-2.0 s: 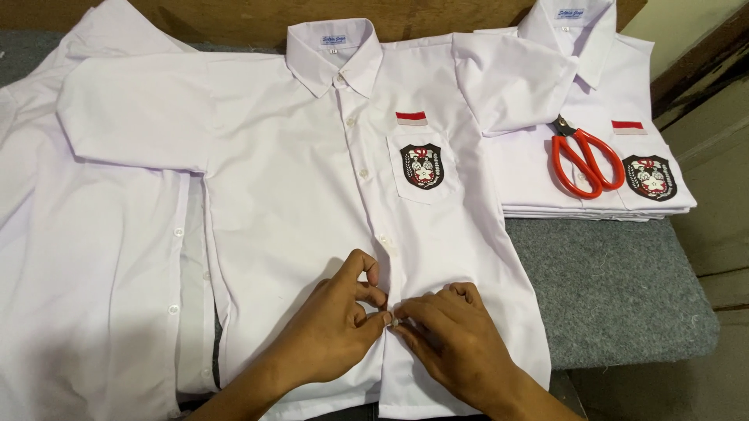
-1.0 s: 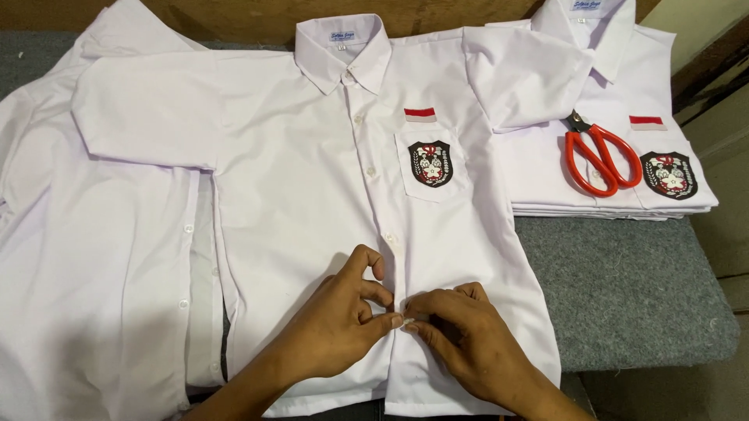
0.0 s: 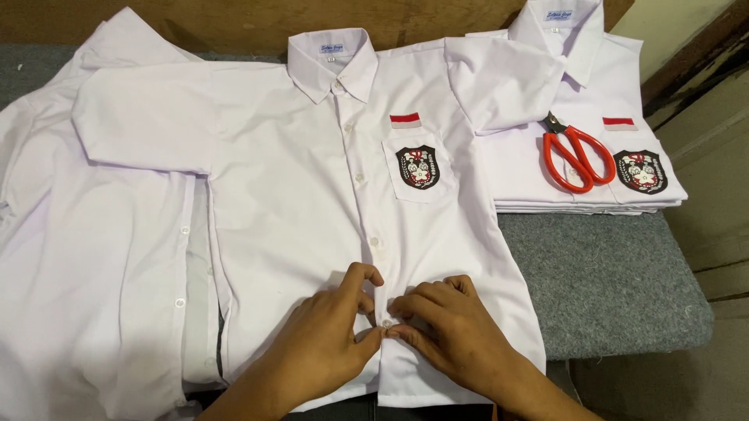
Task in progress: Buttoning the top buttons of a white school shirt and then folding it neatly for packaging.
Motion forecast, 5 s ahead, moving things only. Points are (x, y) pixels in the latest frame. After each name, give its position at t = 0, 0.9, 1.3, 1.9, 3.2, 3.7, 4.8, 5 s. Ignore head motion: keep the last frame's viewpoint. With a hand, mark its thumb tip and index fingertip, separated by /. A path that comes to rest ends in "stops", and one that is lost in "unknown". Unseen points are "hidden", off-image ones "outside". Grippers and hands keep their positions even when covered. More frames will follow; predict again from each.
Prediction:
white short-sleeved school shirt with pocket badge: (366, 216) (367, 232) (367, 232) (365, 228) (364, 222) (363, 220) (360, 211) (360, 211)
left hand: (379, 331)/(378, 291) (346, 387)/(351, 396) (363, 417)/(357, 399) (371, 412)/(381, 371) (372, 382)/(398, 385) (398, 362)/(369, 368) (331, 344)/(339, 320) (211, 179)/(198, 125)
right hand: (391, 331)/(392, 312) (393, 324)/(384, 312) (378, 325)/(386, 315) (394, 332)/(395, 321) (395, 276)/(378, 267) (336, 89)/(337, 49) (383, 83)/(384, 53) (492, 65)/(502, 40)

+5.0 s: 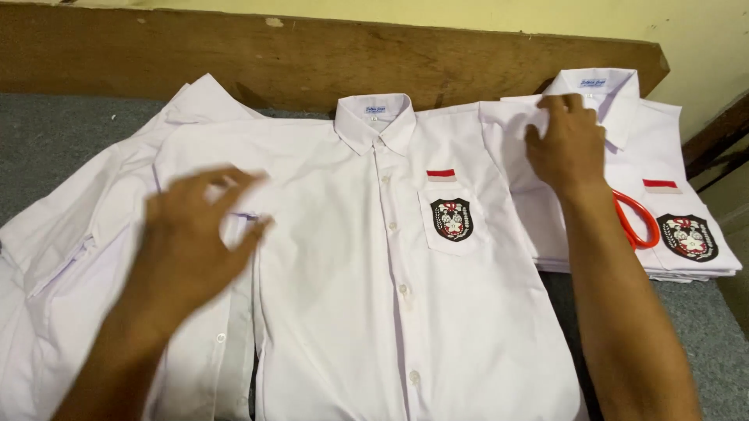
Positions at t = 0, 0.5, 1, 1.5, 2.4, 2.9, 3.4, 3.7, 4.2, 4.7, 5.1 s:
left hand: (264, 226)/(258, 179) (176, 142)/(138, 125) (172, 146)/(196, 149) (192, 149)/(173, 142) (166, 151)/(121, 127) (153, 170)/(150, 141) (168, 166)/(163, 147) (170, 165)/(165, 145) (172, 168)/(164, 150) (184, 158)/(177, 171) (165, 158)/(155, 167)
right hand: (528, 128)/(539, 105) (593, 125)/(609, 123) (585, 136)/(598, 135) (591, 125)/(609, 97) (623, 128)/(620, 112) (598, 125)/(613, 122) (608, 118)/(609, 107) (609, 129)/(590, 122) (607, 106)/(611, 111) (612, 138)/(623, 153) (640, 128)/(641, 125)

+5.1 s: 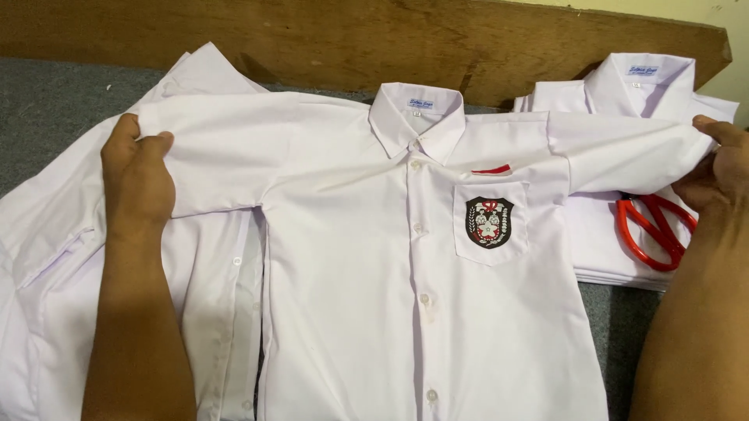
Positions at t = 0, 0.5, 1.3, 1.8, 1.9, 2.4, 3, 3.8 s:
white short-sleeved school shirt with pocket badge: (420, 269) (401, 275) (403, 275) (405, 274) (408, 274) (402, 282) (407, 282) (411, 279)
left hand: (164, 138)/(153, 148) (125, 136)/(112, 129) (127, 138)/(94, 104) (120, 124)/(140, 100) (119, 124)/(134, 95) (182, 133)/(164, 93) (423, 126)/(415, 127) (374, 103)/(365, 93)
right hand: (692, 125)/(693, 121) (670, 142)/(669, 105) (677, 122)/(665, 114) (657, 113)/(668, 94) (666, 114)/(682, 87) (630, 119)/(651, 148) (600, 153)/(647, 144) (564, 172)/(567, 150)

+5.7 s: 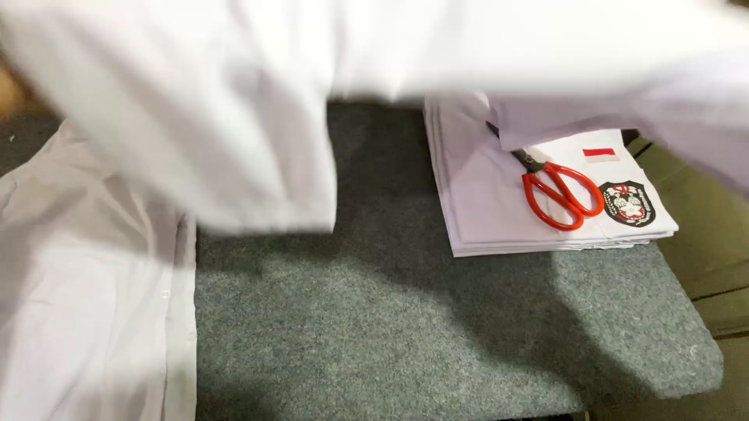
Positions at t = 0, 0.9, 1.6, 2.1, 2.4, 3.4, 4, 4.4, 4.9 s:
white short-sleeved school shirt with pocket badge: (374, 47) (355, 295) (358, 278) (350, 300) (357, 290) (357, 291) (353, 287) (335, 282) (338, 281)
left hand: (84, 19)/outside (92, 284)/(91, 235) (123, 185)/(115, 219) (198, 148)/(176, 155) (208, 135)/(215, 135) (339, 189)/(333, 167) (324, 161)/(329, 165) (476, 288)/(490, 294) (328, 179)/(307, 143)
right hand: (656, 254)/(636, 250) (590, 268)/(582, 253) (519, 120)/(559, 136) (479, 147)/(485, 142) (492, 145)/(493, 143) (537, 134)/(529, 131) (538, 151)/(553, 177) (545, 153)/(549, 181) (549, 184)/(548, 181)

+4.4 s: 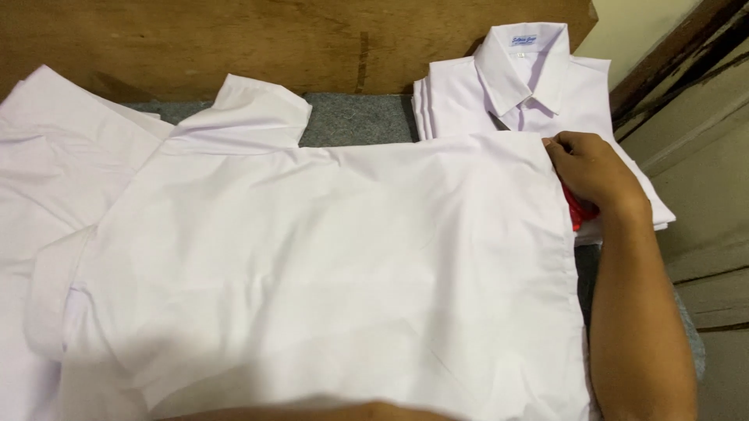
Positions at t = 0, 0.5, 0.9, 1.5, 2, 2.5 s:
left hand: (494, 298)/(508, 304) (317, 172)/(291, 130) (338, 172)/(309, 125) (428, 226)/(429, 232) (458, 245)/(439, 221) outside
right hand: (546, 140)/(548, 169) (552, 174)/(549, 169) (561, 144)/(569, 166) (568, 130)/(578, 137) (570, 135)/(572, 141) (576, 139)/(571, 144)

